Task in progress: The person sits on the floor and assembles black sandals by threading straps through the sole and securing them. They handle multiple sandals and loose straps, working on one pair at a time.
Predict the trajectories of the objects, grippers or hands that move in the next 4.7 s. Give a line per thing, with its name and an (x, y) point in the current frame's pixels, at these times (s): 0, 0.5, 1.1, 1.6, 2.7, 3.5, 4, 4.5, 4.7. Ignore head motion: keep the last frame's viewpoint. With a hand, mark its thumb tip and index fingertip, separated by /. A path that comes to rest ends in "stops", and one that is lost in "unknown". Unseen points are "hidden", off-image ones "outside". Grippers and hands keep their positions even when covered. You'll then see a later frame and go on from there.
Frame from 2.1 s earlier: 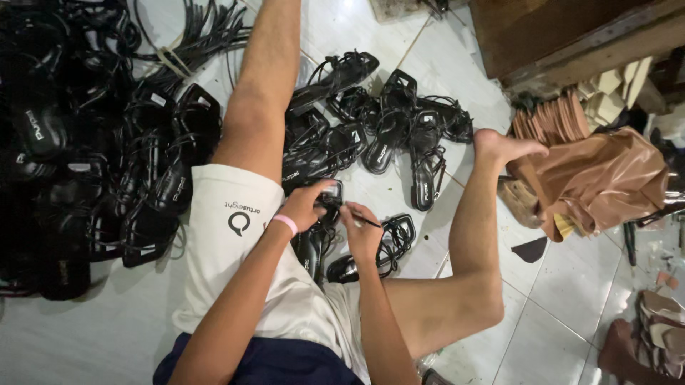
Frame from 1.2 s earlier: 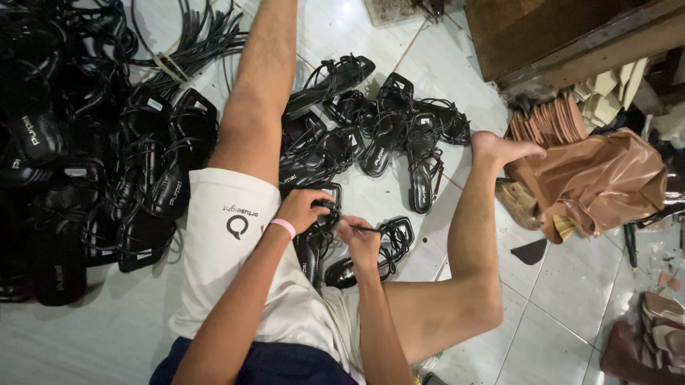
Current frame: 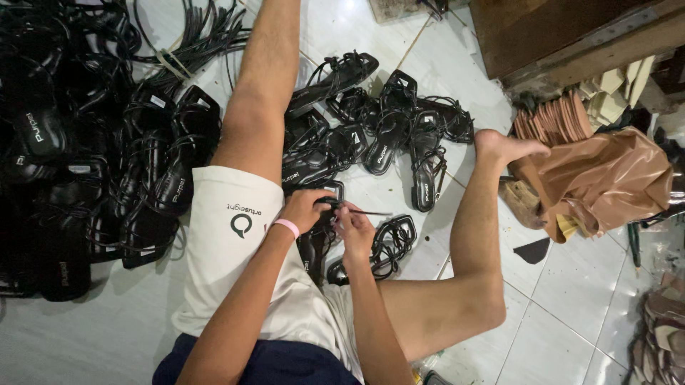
thin black strap: (360, 212) (354, 216) (354, 220) (352, 219) (340, 203) (333, 201) (329, 197) (326, 197) hidden
left hand: (326, 206)/(333, 195) (325, 205)/(332, 192) (325, 206)/(333, 197) (324, 209)/(331, 198) (325, 202)/(327, 194) (326, 203)/(328, 195) (322, 204)/(326, 190) (319, 201)/(326, 187) (315, 197)/(322, 187)
right hand: (344, 211)/(344, 206) (343, 214)/(343, 207) (339, 213)/(340, 207) (338, 215)/(340, 209) (348, 209)/(346, 200) (343, 209)/(338, 199) (338, 203)/(335, 194) (331, 205)/(332, 193) (321, 214)/(328, 193)

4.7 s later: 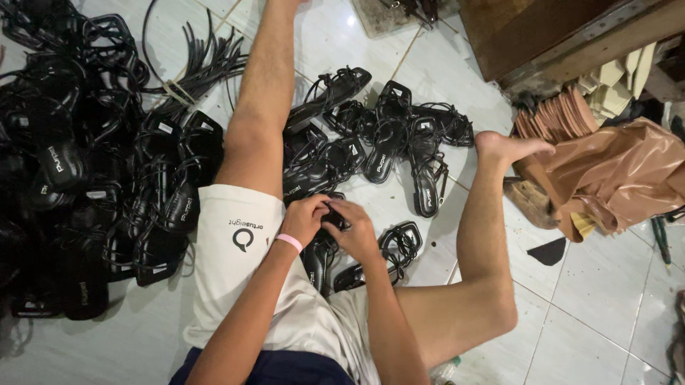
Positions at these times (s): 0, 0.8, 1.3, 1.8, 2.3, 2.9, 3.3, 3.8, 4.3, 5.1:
left hand: (322, 209)/(328, 200) (310, 234)/(318, 219) (325, 222)/(329, 218) (320, 217)/(321, 217) (320, 216)/(324, 217) (316, 216)/(319, 216) (320, 215)/(321, 218) (322, 214)/(326, 213) (318, 213)/(326, 210) (327, 214)/(327, 211)
right hand: (328, 225)/(333, 205) (328, 219)/(334, 205) (333, 222)/(332, 207) (330, 219)/(333, 208) (335, 221)/(333, 207) (332, 218)/(334, 205) (333, 220)/(332, 206) (337, 224)/(338, 205) (333, 221)/(332, 211) (341, 217)/(336, 208)

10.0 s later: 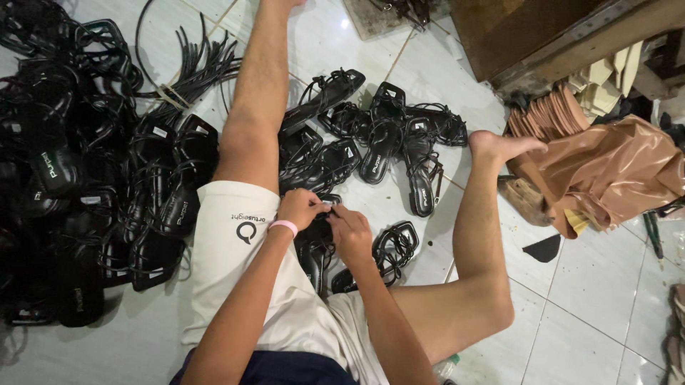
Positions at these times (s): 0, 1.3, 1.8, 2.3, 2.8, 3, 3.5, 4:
left hand: (331, 206)/(322, 204) (329, 215)/(330, 209) (325, 223)/(330, 211) (327, 218)/(328, 212) (322, 211)/(321, 207) (320, 209)/(316, 205) (320, 207)/(313, 209) (315, 212)/(312, 197)
right hand: (331, 221)/(332, 215) (336, 225)/(334, 218) (332, 228)/(331, 222) (332, 227)/(334, 225) (329, 237)/(329, 225) (325, 224)/(331, 211) (320, 219)/(324, 214) (342, 221)/(340, 207)

